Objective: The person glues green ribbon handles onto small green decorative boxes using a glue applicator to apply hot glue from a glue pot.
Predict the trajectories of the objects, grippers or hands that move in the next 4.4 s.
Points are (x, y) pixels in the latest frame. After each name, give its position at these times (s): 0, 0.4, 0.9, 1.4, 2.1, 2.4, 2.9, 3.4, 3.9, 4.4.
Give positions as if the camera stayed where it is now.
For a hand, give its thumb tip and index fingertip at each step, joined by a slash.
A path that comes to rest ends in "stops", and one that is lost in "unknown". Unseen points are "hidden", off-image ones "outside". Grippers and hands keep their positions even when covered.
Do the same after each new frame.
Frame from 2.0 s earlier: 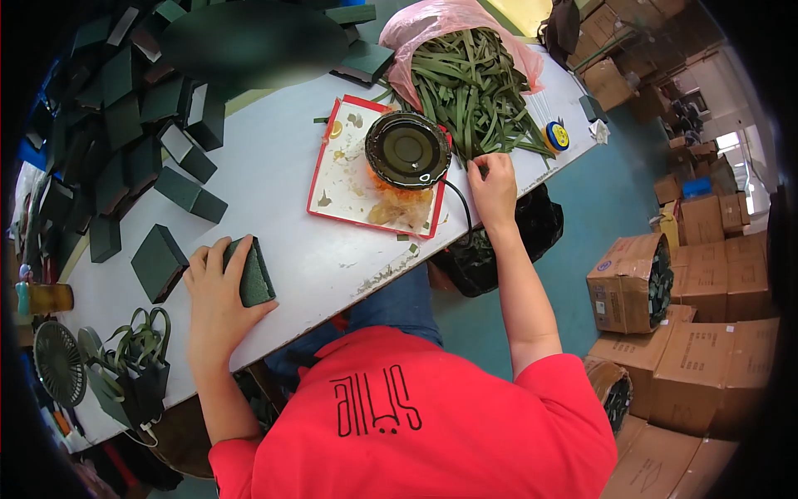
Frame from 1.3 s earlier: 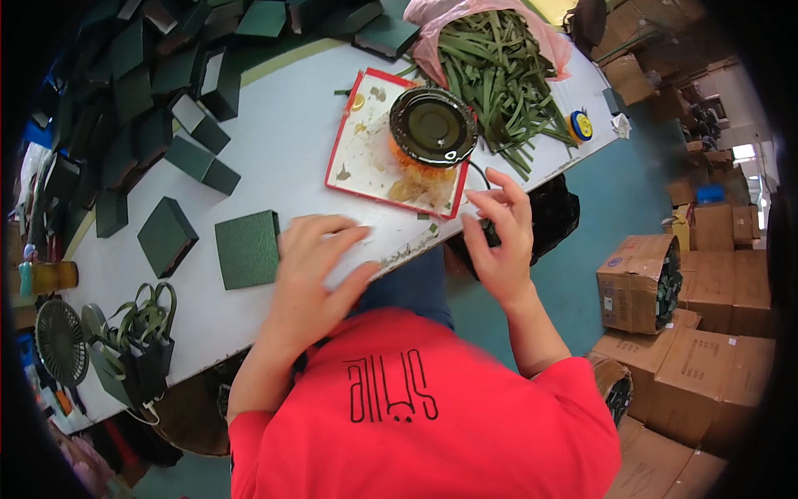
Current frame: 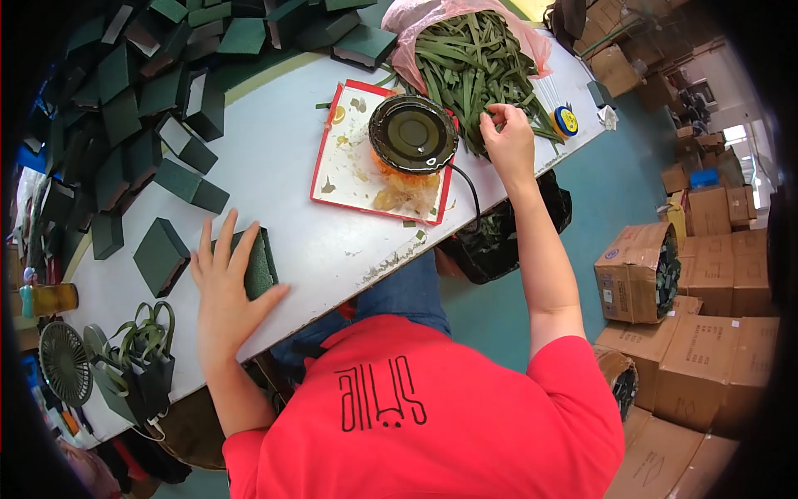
small dark green box: (247, 264) (264, 262) (271, 260) (277, 258) (285, 263) (298, 280) (301, 284) (308, 283) (308, 269) (286, 276)
olive green ribbon: hidden (515, 105) (452, 179) (448, 174) (411, 232) (344, 293) (355, 286) (364, 280) (373, 274) (394, 255)
right hand: (484, 116)/(490, 110) (512, 103)/(513, 101) (457, 178)/(452, 177) (448, 166)/(444, 179) (412, 237)/(414, 242) (345, 294)/(356, 299) (339, 304)/(360, 310) (345, 299)/(358, 310) (371, 275)/(349, 276) (454, 215)/(437, 206)

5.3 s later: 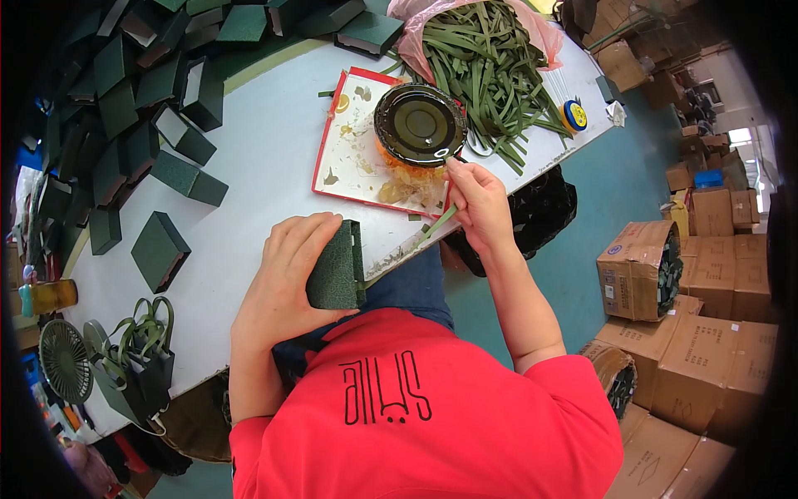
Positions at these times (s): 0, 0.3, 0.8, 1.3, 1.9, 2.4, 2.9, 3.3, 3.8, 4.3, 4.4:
small dark green box: (335, 266) (333, 267) (337, 283) (337, 289) (327, 287) (346, 303) (345, 305) (243, 272) (261, 264) (213, 248) (233, 252)
olive green ribbon: (418, 238) (419, 238) (401, 313) (411, 321) (363, 265) (335, 256) (308, 247) (289, 241) (268, 170) hidden hidden
left hand: (343, 306)/(337, 220) (342, 307)/(332, 221) (344, 324)/(339, 227) (344, 327)/(341, 236) (343, 326)/(328, 235) (359, 343)/(352, 267) (365, 346)/(347, 270) (273, 297)/(229, 232) (255, 264)/(232, 226) (225, 265)/(210, 291) (255, 278)/(238, 287)
right hand: (452, 160)/(446, 177) (453, 161)/(447, 179) (382, 254)/(386, 269) (367, 263)/(378, 275) (408, 236)/(404, 234) (374, 234)/(374, 240) (397, 216)/(383, 219) (543, 215)/(533, 229) (541, 166)/(534, 171) (479, 126)/(480, 123) (469, 112)/(474, 117)

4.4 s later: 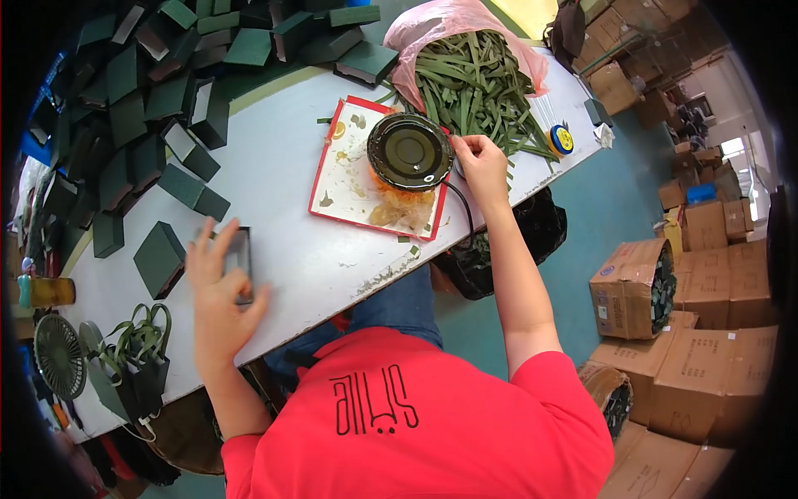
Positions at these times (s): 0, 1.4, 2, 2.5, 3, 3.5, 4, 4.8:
small dark green box: (233, 263) hidden (265, 265) (303, 284) (310, 290) (300, 278) stops
olive green ribbon: hidden hidden (271, 279) (295, 302) (305, 307) (296, 299) (296, 305) (287, 304)
olive green ribbon: (454, 141) (429, 216) (427, 221) (332, 305) (337, 299) (342, 294) (374, 285) (374, 266)
right hand: (457, 139)/(462, 144) (440, 187)/(436, 196) (439, 200)/(439, 209) (334, 306)/(345, 312) (332, 307)/(347, 315) (369, 282)/(367, 286) (403, 267)/(379, 251) (440, 206)/(431, 211)

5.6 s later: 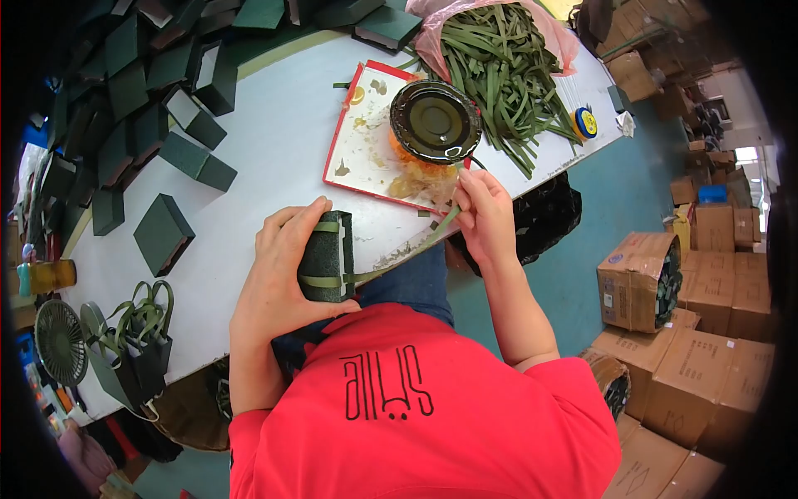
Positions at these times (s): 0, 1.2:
small dark green box: (325, 257) (339, 279)
olive green ribbon: (315, 281) (335, 303)
olive green ribbon: (414, 248) (376, 300)
left hand: (352, 306)/(325, 201) (353, 325)/(354, 230)
right hand: (464, 171)/(462, 185) (360, 251)/(376, 269)

